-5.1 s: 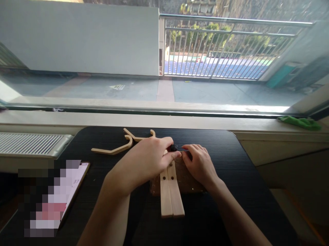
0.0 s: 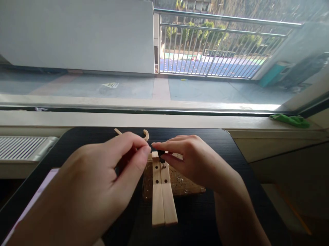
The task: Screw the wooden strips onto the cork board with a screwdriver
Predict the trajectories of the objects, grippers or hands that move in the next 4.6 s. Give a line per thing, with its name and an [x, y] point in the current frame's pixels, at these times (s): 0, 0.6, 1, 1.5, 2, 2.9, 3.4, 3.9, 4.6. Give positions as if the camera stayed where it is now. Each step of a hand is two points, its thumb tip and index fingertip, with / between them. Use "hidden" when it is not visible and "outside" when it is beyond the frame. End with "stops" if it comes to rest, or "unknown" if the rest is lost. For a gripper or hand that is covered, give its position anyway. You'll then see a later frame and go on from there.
left hand: [135, 159]/[140, 158] [146, 147]/[140, 157] [157, 163]/[156, 157] [157, 161]/[157, 160] [156, 161]/[158, 160] [161, 163]/[164, 159] [162, 171]/[156, 160] unknown
right hand: [162, 154]/[149, 147] [162, 153]/[149, 147] [163, 153]/[153, 151] [162, 154]/[154, 151] [162, 154]/[156, 149] [160, 153]/[150, 145] [160, 154]/[152, 148] [158, 153]/[153, 151] [159, 158]/[165, 161]

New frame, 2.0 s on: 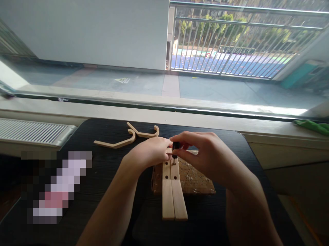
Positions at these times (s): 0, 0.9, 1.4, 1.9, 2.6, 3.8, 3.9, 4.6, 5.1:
small black and red screwdriver: [176, 147] [175, 147] [176, 146] [176, 147] [174, 151] [187, 160] [188, 161] [186, 163] [178, 156]
left hand: [167, 157]/[168, 156] [171, 160]/[173, 156] [172, 168]/[166, 156] unknown
right hand: [175, 151]/[169, 145] [173, 150]/[164, 141] [173, 150]/[165, 144] [171, 149]/[166, 147] [172, 154]/[177, 158] [188, 163]/[191, 167] [189, 164]/[193, 168] [190, 167]/[192, 168] [181, 160]/[178, 160]

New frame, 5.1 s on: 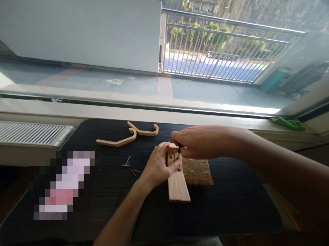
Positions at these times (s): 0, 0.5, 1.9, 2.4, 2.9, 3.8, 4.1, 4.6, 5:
right hand: [183, 150]/[180, 151] [181, 144]/[185, 152] [177, 148]/[182, 148] [177, 148]/[181, 147] [185, 152]/[177, 141] [186, 149]/[184, 148] [185, 148]/[185, 150] [185, 150]/[185, 152] [185, 151]/[186, 153]

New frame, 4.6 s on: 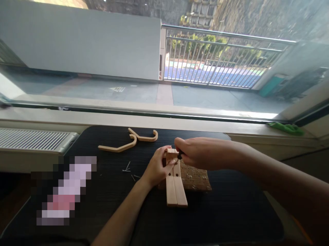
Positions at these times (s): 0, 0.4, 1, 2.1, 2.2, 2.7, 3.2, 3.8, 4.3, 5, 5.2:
left hand: [173, 161]/[171, 148] [168, 162]/[171, 150] [172, 159]/[171, 150] [171, 157]/[172, 153] [171, 156]/[172, 155] [174, 158]/[172, 157] [169, 152]/[171, 156] stops
right hand: [181, 155]/[181, 156] [181, 156]/[182, 157] [179, 154]/[184, 158] [174, 152]/[190, 162] [174, 153]/[189, 160] [184, 156]/[181, 159] [184, 160]/[182, 160] [176, 158]/[178, 158] [178, 157]/[178, 158] [176, 156]/[177, 156] [176, 155]/[176, 157]

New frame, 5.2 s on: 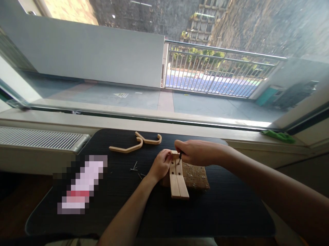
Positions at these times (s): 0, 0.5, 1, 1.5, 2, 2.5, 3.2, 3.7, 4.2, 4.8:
left hand: [173, 153]/[174, 158] [172, 154]/[173, 158] [172, 154]/[174, 158] [172, 155]/[174, 158] [174, 158]/[174, 155] [180, 159]/[177, 156] [178, 158]/[178, 155] stops
right hand: [180, 155]/[180, 157] [183, 154]/[182, 154] [185, 155]/[183, 158] [182, 157]/[186, 160] [181, 154]/[185, 159] [180, 157]/[183, 158] [185, 154]/[184, 156] [181, 153]/[179, 154] [181, 155]/[180, 157] [179, 152]/[182, 156]

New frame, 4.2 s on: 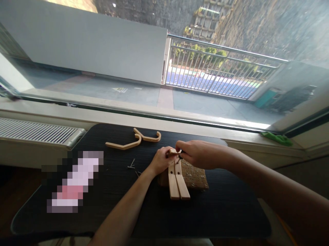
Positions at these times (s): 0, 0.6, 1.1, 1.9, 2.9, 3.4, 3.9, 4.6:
left hand: [177, 156]/[176, 155] [175, 157]/[176, 155] [176, 156]/[176, 155] [182, 169]/[175, 157] [182, 168]/[174, 157] [182, 167]/[175, 150] [181, 165]/[175, 154] [180, 164]/[176, 155]

